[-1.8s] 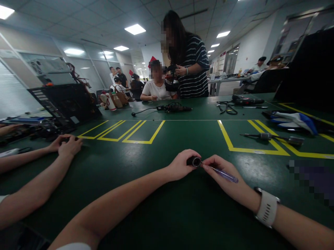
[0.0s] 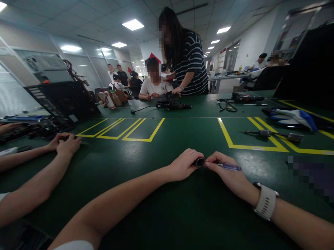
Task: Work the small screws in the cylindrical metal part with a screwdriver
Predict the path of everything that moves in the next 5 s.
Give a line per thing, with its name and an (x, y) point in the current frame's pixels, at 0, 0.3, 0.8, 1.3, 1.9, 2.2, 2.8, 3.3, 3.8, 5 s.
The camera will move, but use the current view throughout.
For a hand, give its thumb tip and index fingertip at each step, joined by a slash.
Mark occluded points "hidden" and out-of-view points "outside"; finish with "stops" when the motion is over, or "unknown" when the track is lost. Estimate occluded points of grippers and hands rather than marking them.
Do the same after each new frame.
cylindrical metal part: (199, 162) (198, 161) (198, 161) (198, 161) (192, 152) (183, 145) (186, 143) (189, 143) (193, 145) (204, 156)
purple-handled screwdriver: (224, 166) (224, 160) (224, 163) (225, 161) (223, 165) (204, 176) (221, 145) (225, 146) (223, 150) (241, 163)
left hand: (199, 167)/(203, 163) (199, 167)/(203, 162) (198, 166)/(203, 162) (198, 165)/(205, 161) (193, 156)/(197, 149) (187, 149)/(186, 140) (188, 145)/(189, 137) (190, 146)/(190, 137) (192, 148)/(193, 140) (208, 160)/(209, 149)
right hand: (206, 163)/(207, 166) (207, 160)/(209, 162) (206, 161)/(206, 164) (209, 162)/(211, 165) (209, 159)/(205, 162) (194, 172)/(194, 169) (209, 141)/(204, 151) (212, 146)/(217, 155) (212, 147)/(216, 154) (215, 156)/(216, 165)

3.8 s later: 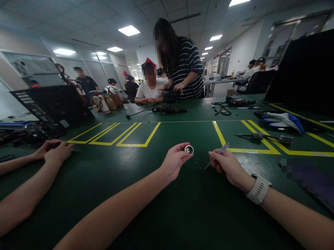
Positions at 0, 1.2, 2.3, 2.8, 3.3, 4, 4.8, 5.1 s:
cylindrical metal part: (188, 150) (199, 162) (199, 164) (198, 164) stops
purple-handled screwdriver: (218, 154) (235, 170) (231, 171) (227, 170) (229, 165) (227, 162) (225, 168) (225, 167)
left hand: (188, 153)/(189, 145) (204, 166)/(204, 154) (205, 167)/(204, 156) (203, 165)/(204, 155) stops
right hand: (208, 152)/(212, 159) (210, 163)/(212, 172) (208, 165)/(211, 174) (207, 165)/(208, 172) (209, 160)/(210, 170) (208, 160)/(209, 168) (206, 164)/(206, 171) (206, 162)/(208, 171)

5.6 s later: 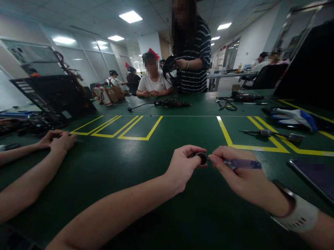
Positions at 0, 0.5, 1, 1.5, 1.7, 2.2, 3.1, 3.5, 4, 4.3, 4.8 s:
cylindrical metal part: (201, 158) (193, 150) (194, 151) (194, 150) (196, 152) stops
purple-handled screwdriver: (234, 163) (223, 149) (220, 152) (227, 145) (228, 152) (225, 164) (226, 164) (227, 164) (227, 164) (223, 169) (225, 167)
left hand: (205, 160)/(206, 151) (195, 150)/(195, 143) (196, 151)/(196, 144) (196, 151)/(197, 144) (198, 152)/(199, 145) (199, 152)/(202, 147) stops
right hand: (211, 158)/(213, 167) (210, 147)/(213, 154) (206, 153)/(209, 160) (218, 141)/(216, 147) (213, 149)/(210, 153) (209, 158)/(206, 163) (210, 159)/(207, 163) (209, 159)/(206, 163) (210, 158)/(207, 162) (208, 163)/(204, 164) (208, 161)/(204, 162)

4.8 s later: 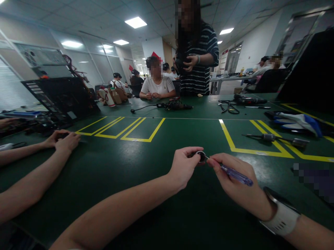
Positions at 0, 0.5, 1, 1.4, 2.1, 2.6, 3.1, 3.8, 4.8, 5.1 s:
cylindrical metal part: (200, 156) (198, 156) (199, 156) (199, 156) (195, 144) (193, 145) (196, 150) (196, 154) stops
purple-handled screwdriver: (228, 171) (229, 170) (229, 170) (229, 168) (221, 154) (221, 153) (227, 152) (221, 168) (225, 160) (226, 157)
left hand: (201, 155)/(205, 149) (199, 154)/(203, 148) (202, 155)/(204, 146) (201, 156)/(203, 147) (196, 147)/(192, 139) (193, 145)/(192, 140) (197, 151)/(198, 144) (198, 152)/(199, 148) stops
right hand: (211, 164)/(207, 165) (212, 163)/(207, 164) (212, 163)/(207, 164) (211, 163)/(208, 164) (208, 150)/(209, 156) (208, 156)/(212, 163) (214, 148)/(211, 151) (207, 162)/(202, 162) (209, 156)/(207, 160) (210, 153)/(208, 155)

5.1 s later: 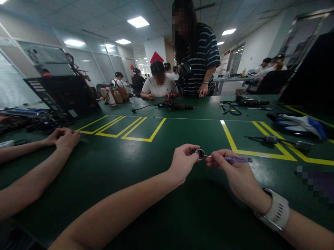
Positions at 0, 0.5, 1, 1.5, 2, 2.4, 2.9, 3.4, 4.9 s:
cylindrical metal part: (199, 154) (199, 155) (199, 156) (191, 150) (186, 146) (186, 148) (186, 149) (186, 151) (185, 147)
purple-handled screwdriver: (229, 159) (228, 166) (225, 173) (230, 157) (227, 159) (210, 154) (204, 154) (204, 155) (207, 156)
left hand: (201, 154)/(201, 148) (202, 155)/(201, 149) (201, 154)/(201, 150) (192, 157)/(194, 143) (192, 153)/(189, 143) (194, 154)/(190, 152) (191, 153)/(189, 153) (192, 153)/(189, 153) (190, 152)/(188, 147)
right hand: (213, 154)/(211, 157) (212, 159)/(207, 159) (210, 166)/(205, 165) (214, 152)/(213, 157) (213, 155)/(212, 157) (201, 151)/(194, 153) (204, 151)/(197, 152) (203, 154)/(196, 154) (208, 151)/(203, 155)

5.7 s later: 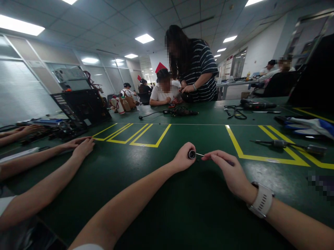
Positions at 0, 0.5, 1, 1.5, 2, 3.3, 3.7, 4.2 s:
right hand: (211, 155)/(204, 157) (205, 157)/(200, 161) (204, 159)/(199, 161) (211, 155)/(205, 155) (213, 154)/(209, 157) (205, 155)/(200, 155) (209, 152)/(204, 153) (209, 153)/(204, 153)

